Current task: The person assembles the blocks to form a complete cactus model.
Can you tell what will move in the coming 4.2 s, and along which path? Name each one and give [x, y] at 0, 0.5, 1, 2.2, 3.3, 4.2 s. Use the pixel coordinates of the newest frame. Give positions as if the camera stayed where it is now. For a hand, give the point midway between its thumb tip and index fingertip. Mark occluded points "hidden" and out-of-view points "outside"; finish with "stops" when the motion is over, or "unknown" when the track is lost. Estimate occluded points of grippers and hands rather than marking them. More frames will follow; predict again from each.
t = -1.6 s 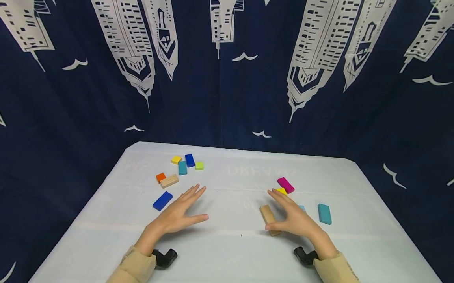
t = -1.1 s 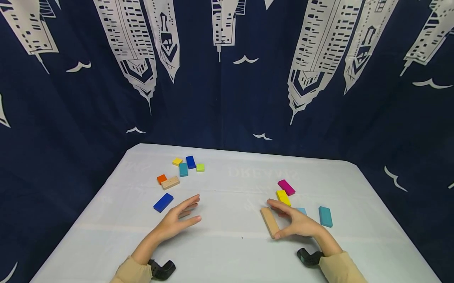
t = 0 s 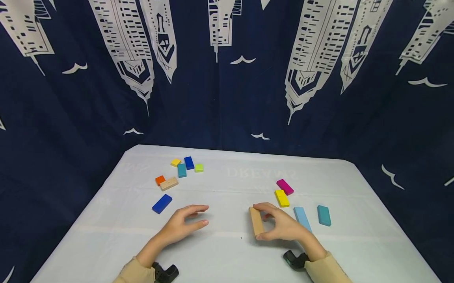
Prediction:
long natural wood block: [257, 222] [238, 231] [233, 237] [230, 241] stops
left hand: [212, 214] [223, 230] [230, 246] [232, 253] stops
right hand: [259, 220] [241, 230] [235, 236] [235, 243] [268, 220] [301, 211]

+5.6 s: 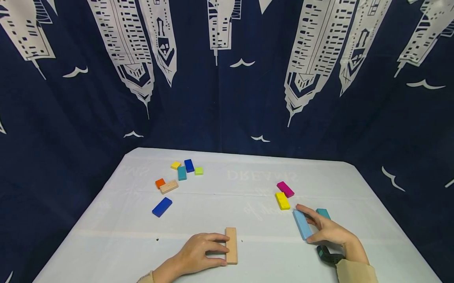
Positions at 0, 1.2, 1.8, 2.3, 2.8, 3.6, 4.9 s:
long light blue block: [303, 224] [296, 216] [281, 206] [254, 204] [239, 206] [233, 209] [232, 214]
right hand: [306, 222] [300, 213] [284, 206] [258, 205] [242, 205] [236, 208] [234, 214]

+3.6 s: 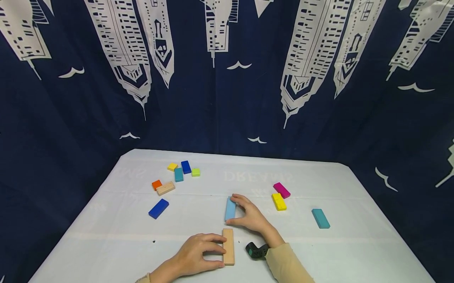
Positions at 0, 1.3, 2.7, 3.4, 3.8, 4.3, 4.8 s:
left hand: [230, 259] [230, 258] [231, 257] [231, 246] stops
right hand: [233, 209] [231, 215] [230, 217] [231, 217] [231, 218] [240, 208] [270, 194]

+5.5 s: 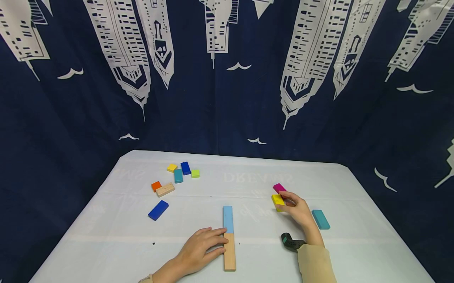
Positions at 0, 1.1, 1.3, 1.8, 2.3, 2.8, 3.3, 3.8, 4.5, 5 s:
yellow rectangular block: [279, 203] [276, 203] [275, 203] [261, 198] [241, 196] [232, 194] [229, 196] [230, 195] [238, 196] [241, 198]
right hand: [283, 198] [280, 203] [279, 202] [265, 198] [244, 197] [234, 196] [231, 197] [232, 195] [238, 196] [240, 198]

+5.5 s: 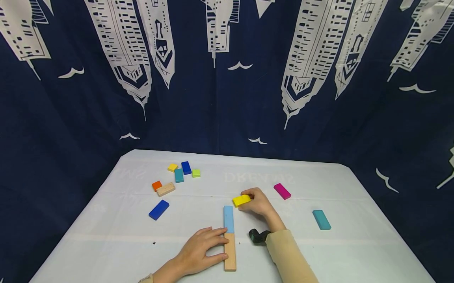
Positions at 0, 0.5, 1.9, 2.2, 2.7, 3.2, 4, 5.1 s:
yellow rectangular block: [241, 200] [242, 203] [243, 214] stops
magenta block: [282, 191] [282, 191] [282, 191] [282, 191] [282, 191] [282, 191] [283, 191] [255, 192]
right hand: [245, 201] [250, 204] [250, 215] [249, 215] [252, 212] [279, 190] [291, 193] [262, 194]

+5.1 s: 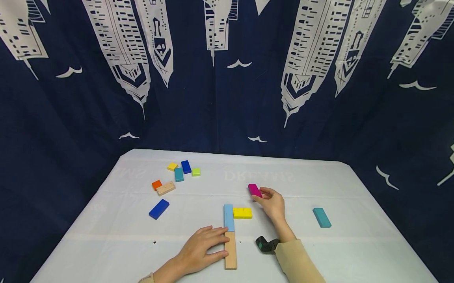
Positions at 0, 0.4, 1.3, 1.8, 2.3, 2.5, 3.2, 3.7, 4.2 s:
magenta block: [255, 191] [250, 195] [248, 197] stops
right hand: [262, 193] [256, 198] [253, 193] [252, 196] [252, 196] [254, 196] [284, 195] [311, 201] [326, 207]

